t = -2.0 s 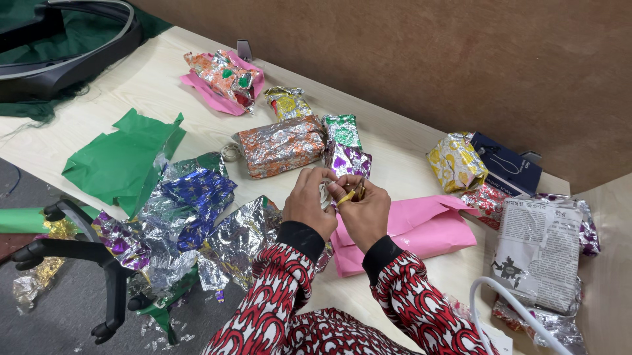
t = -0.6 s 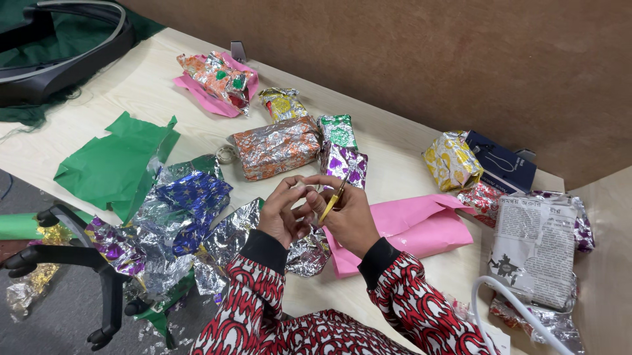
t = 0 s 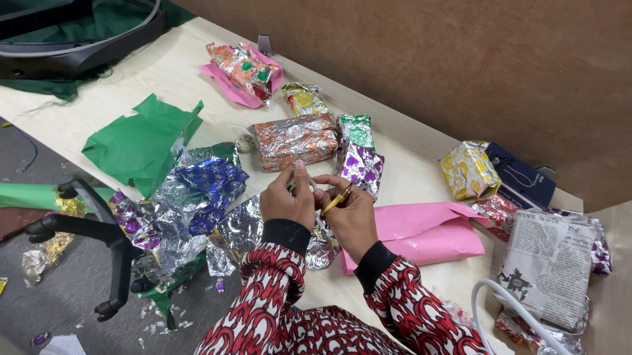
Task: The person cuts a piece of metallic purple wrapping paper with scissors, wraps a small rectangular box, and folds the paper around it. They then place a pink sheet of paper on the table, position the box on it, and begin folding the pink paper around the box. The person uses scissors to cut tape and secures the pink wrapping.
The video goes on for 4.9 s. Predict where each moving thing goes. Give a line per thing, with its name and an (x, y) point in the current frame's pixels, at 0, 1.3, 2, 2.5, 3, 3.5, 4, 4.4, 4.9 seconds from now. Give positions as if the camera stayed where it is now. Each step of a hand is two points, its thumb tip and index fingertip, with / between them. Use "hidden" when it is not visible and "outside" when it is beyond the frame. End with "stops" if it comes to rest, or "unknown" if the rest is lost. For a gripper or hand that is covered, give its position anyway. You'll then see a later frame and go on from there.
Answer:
small yellow-handled scissors: (341, 197) (321, 201) (330, 202) (329, 196) (374, 202) (439, 236) (423, 218) (388, 206) (356, 210)
roll of clear tape: (301, 186) (276, 195) (291, 192) (291, 189) (331, 194) (403, 216) (380, 207) (352, 198) (319, 204)
left hand: (301, 163)/(306, 180) (284, 172)/(283, 183) (307, 173)/(299, 177) (302, 182)/(293, 175) (341, 188)/(332, 184) (412, 211)/(405, 202) (388, 194)/(374, 193) (360, 184)/(344, 183) (322, 198)/(328, 188)
right hand: (314, 194)/(313, 183) (304, 191)/(296, 196) (317, 185)/(306, 193) (310, 188)/(303, 183) (352, 198)/(349, 195) (415, 225)/(414, 222) (399, 208)/(394, 204) (363, 200)/(360, 195) (332, 200)/(335, 199)

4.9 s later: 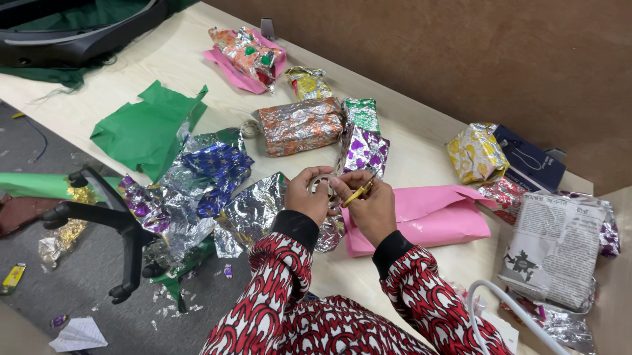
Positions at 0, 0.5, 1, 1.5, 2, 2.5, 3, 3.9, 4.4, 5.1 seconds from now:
small yellow-handled scissors: (358, 192) (333, 191) (335, 183) (338, 185) (337, 170) (335, 159) (323, 155) (349, 184) (347, 188) (347, 196)
roll of clear tape: (322, 187) (294, 190) (309, 190) (298, 177) (302, 170) (302, 154) (288, 155) (318, 186) (316, 187) (317, 205)
left hand: (325, 181)/(332, 171) (300, 182)/(298, 178) (306, 164)/(308, 182) (314, 175)/(300, 164) (318, 183)/(314, 158) (315, 165)/(308, 141) (301, 166)/(301, 140) (333, 197)/(317, 169) (325, 190)/(318, 174) (319, 195)/(323, 194)
right hand: (335, 182)/(338, 182) (309, 185)/(312, 180) (317, 180)/(317, 179) (321, 171)/(307, 180) (319, 166)/(313, 165) (316, 153)/(310, 154) (306, 150)/(302, 153) (329, 176)/(331, 184) (325, 177)/(326, 187) (328, 186)/(329, 196)

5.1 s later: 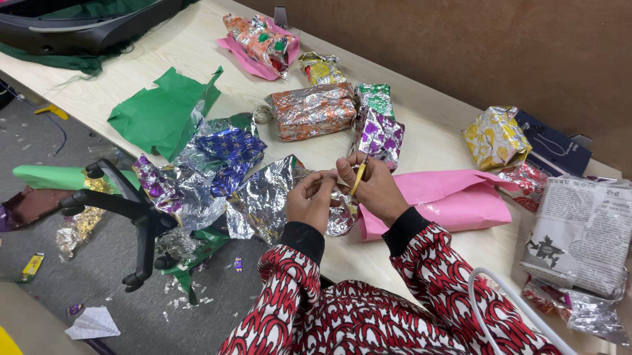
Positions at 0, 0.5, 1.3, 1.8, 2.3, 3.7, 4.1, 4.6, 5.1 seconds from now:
small yellow-handled scissors: (359, 174) (364, 177) (374, 184) (378, 176) (384, 172) (436, 162) (410, 167) (410, 169) (415, 180)
roll of clear tape: (329, 183) (325, 194) (336, 188) (340, 190) (338, 196) (395, 159) (361, 162) (357, 167) (375, 178)
left hand: (331, 173)/(336, 173) (324, 185)/(332, 184) (336, 184)/(338, 179) (344, 181)/(343, 184) (357, 192)/(349, 186) (388, 154)/(395, 150) (380, 172)/(356, 144) (379, 179)/(355, 153) (393, 189)/(387, 160)
right hand: (340, 163)/(342, 175) (343, 168)/(345, 183) (348, 185)/(340, 180) (357, 175)/(367, 182) (363, 168)/(373, 176) (404, 156)/(409, 142) (384, 172)/(383, 152) (388, 160)/(376, 161) (396, 175)/(391, 175)

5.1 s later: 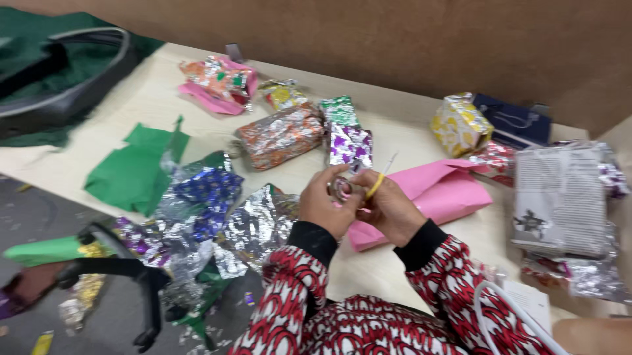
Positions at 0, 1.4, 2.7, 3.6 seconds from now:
small yellow-handled scissors: (379, 180) (391, 186) (383, 177) (391, 180)
roll of clear tape: (341, 188) (355, 193) (341, 181) (345, 179)
left hand: (359, 196)/(347, 169) (368, 203)/(360, 175) (355, 192)/(333, 162) (360, 191)/(341, 155)

